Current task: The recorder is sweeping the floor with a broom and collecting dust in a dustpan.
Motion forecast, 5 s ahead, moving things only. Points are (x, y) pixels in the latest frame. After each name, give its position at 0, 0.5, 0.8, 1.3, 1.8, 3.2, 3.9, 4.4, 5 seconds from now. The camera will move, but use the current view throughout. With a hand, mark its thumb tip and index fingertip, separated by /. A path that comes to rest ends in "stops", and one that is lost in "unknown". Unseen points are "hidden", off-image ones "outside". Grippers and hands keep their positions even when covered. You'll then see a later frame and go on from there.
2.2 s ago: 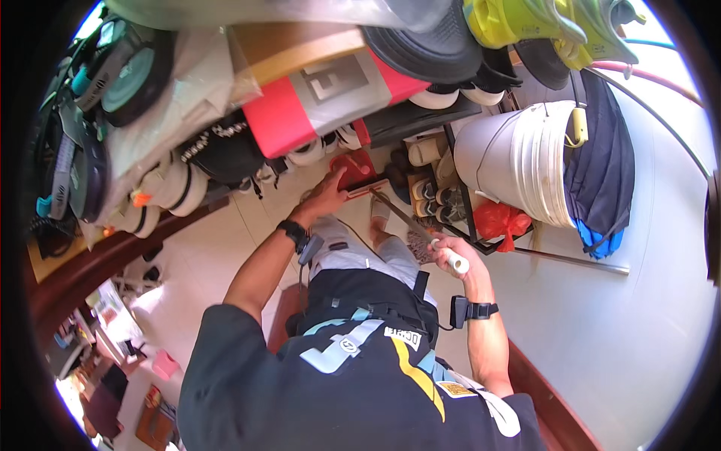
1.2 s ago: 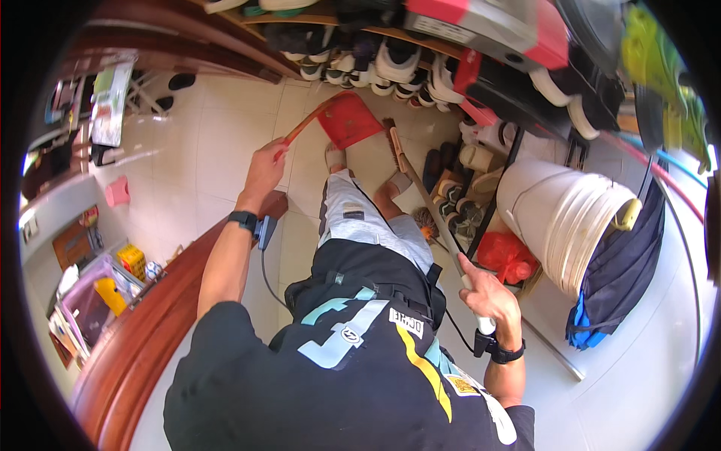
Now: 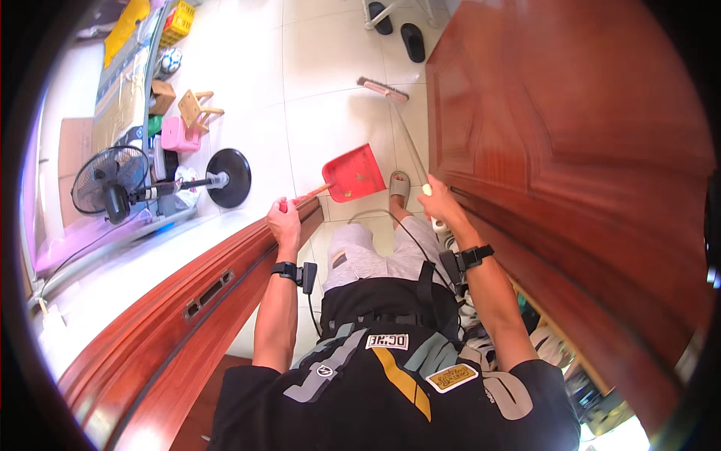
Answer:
red long-handled dustpan: (353, 175) (289, 153) (283, 171) (261, 158) (256, 130) (243, 75) (236, 61) (247, 35) (259, 63)
broom with white grip: (410, 147) (378, 108) (327, 150) (320, 37) (283, 69) outside (266, 6) outside (314, 0)
left hand: (289, 200)/(285, 198) (269, 192)/(266, 192) (260, 204)/(258, 205) (241, 203)/(238, 205) (241, 163)/(237, 165) (219, 117)/(217, 125) (212, 95)/(210, 99) (228, 60)/(226, 62) (213, 103)/(210, 106)
right hand: (420, 194)/(425, 179) (399, 141)/(401, 129) (378, 162)/(379, 155) (346, 49)/(347, 47) (326, 45)/(330, 56) outside outside outside/(333, 0) (331, 9)/(340, 10)

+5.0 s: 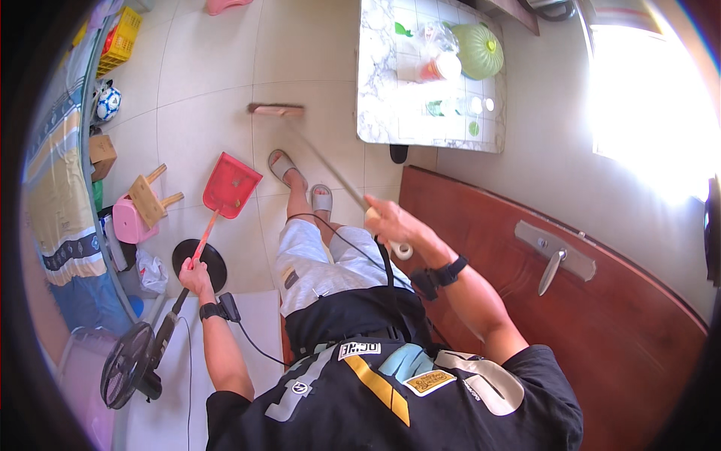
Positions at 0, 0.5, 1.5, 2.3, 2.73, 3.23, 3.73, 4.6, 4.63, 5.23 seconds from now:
red long-handled dustpan: (230, 187) (245, 227) (262, 233) (240, 226) (224, 241) (226, 261) (219, 269) (235, 284) (235, 285) (214, 268)
broom with white grip: (330, 169) (322, 229) (351, 270) (361, 266) (269, 238) (272, 228) (238, 243) (213, 249) (215, 247) (229, 186)
left hand: (195, 257)/(190, 257) (220, 281)/(214, 280) (220, 267)/(214, 263) (202, 268)/(198, 264) (205, 297)/(202, 295) (223, 309)/(222, 308) (225, 326)/(222, 325) (252, 337)/(252, 336) (252, 337)/(252, 335) (224, 306)/(226, 305)
right hand: (370, 223)/(367, 197) (353, 274)/(348, 258) (367, 308)/(369, 286) (375, 305)/(378, 285) (322, 286)/(321, 259) (307, 264)/(303, 243) (289, 280)/(286, 253) (260, 264)/(247, 241) (266, 263)/(252, 240) (290, 217)/(280, 192)

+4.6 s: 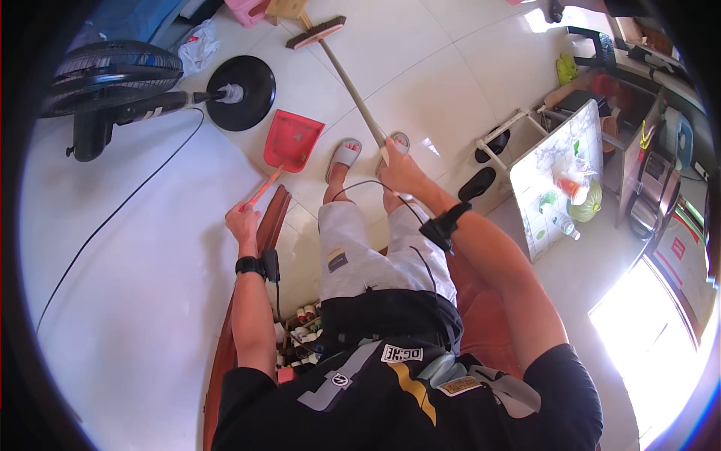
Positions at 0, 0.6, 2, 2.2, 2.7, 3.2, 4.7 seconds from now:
red long-handled dustpan: (292, 142) (311, 107) (390, 103) (397, 104) (387, 99) (384, 71) (331, 102)
broom with white grip: (355, 98) (430, 84) (508, 128) (479, 160) (518, 139) (558, 103) (442, 109)
left hand: (249, 202)/(247, 201) (273, 148)/(272, 149) (343, 125)/(340, 123) (340, 121)/(337, 119) (313, 113)/(306, 106) (319, 93)/(311, 88) (293, 161)/(292, 160)
right hand: (385, 165)/(392, 136) (444, 162)/(457, 139) (499, 187)/(506, 174) (477, 232)/(481, 210) (511, 228)/(515, 203) (554, 158)/(551, 145) (510, 166)/(495, 142)

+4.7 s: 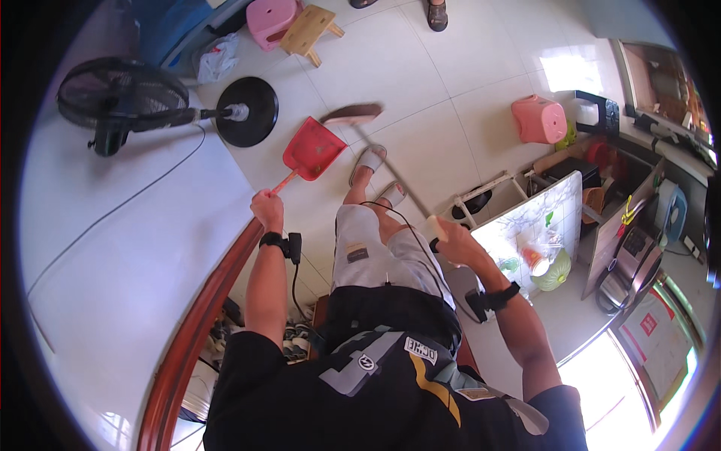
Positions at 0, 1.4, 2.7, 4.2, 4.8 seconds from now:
red long-handled dustpan: (312, 149) (300, 180) (315, 193) (321, 208) (326, 205)
broom with white grip: (397, 178) (372, 201) (411, 223) (405, 199) (397, 201)
left hand: (270, 196)/(269, 194) (263, 214)/(263, 212) (270, 227)/(265, 220) (276, 238)/(270, 233) (275, 239)/(272, 235)
right hand: (448, 241)/(442, 215) (397, 250)/(396, 240) (465, 232)/(477, 241) (402, 218)/(408, 222) (399, 216)/(399, 218)

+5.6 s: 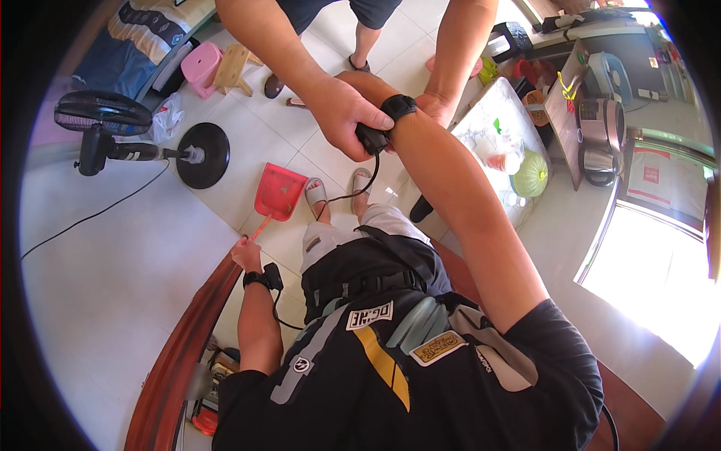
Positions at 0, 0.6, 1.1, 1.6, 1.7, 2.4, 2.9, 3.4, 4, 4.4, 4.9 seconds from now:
red long-handled dustpan: (279, 193) (277, 187) (283, 187) (277, 190) (275, 189) (280, 177) (313, 124) (362, 136) (371, 143) (381, 140) (372, 122)
broom with white grip: (296, 103) (294, 97) (290, 101) (334, 119) (344, 123) (370, 162) (409, 185) (414, 188) stops
left hand: (249, 239)/(247, 237) (250, 238)/(248, 237) (253, 234)/(254, 234) (259, 227)/(258, 228) (258, 226)/(257, 227) (258, 225)/(262, 221) (274, 135)/(275, 133) (297, 111)/(292, 110) (330, 103)/(324, 100) (338, 97)/(333, 94) (335, 104)/(330, 100)
right hand: (322, 108)/(323, 110) (347, 114)/(343, 114) (372, 120)/(365, 118) (380, 126)/(378, 123) (384, 134)/(385, 133) (428, 191)/(424, 176) (446, 220)/(444, 210) (445, 220)/(446, 224) (448, 221)/(447, 223) (449, 219)/(445, 214) (446, 214)/(449, 219)

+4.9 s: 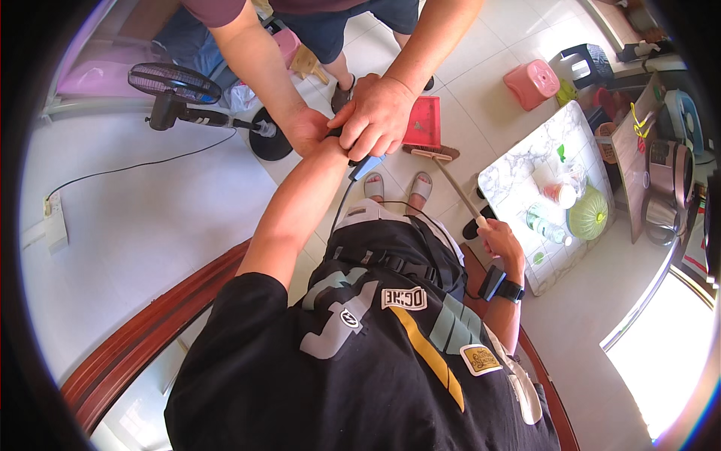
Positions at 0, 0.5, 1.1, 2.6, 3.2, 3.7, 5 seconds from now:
red long-handled dustpan: (420, 122) (413, 122) (409, 123) (361, 138) (327, 168) (311, 175) (300, 209)
broom with white grip: (458, 193) (459, 188) (454, 183) (465, 176) (422, 152) (349, 144) (305, 185)
left hand: (384, 99)/(381, 94) (375, 105)/(372, 100) (377, 100)/(375, 95) (310, 163)/(311, 163) (295, 202)/(295, 202) (283, 225)/(283, 223) (296, 256)/(297, 254)
right hand: (482, 230)/(484, 236) (484, 228)/(485, 234) (480, 223)/(483, 229) (493, 231)/(492, 222) (440, 203)/(443, 188) (397, 182)/(399, 170) (349, 198)/(342, 187)

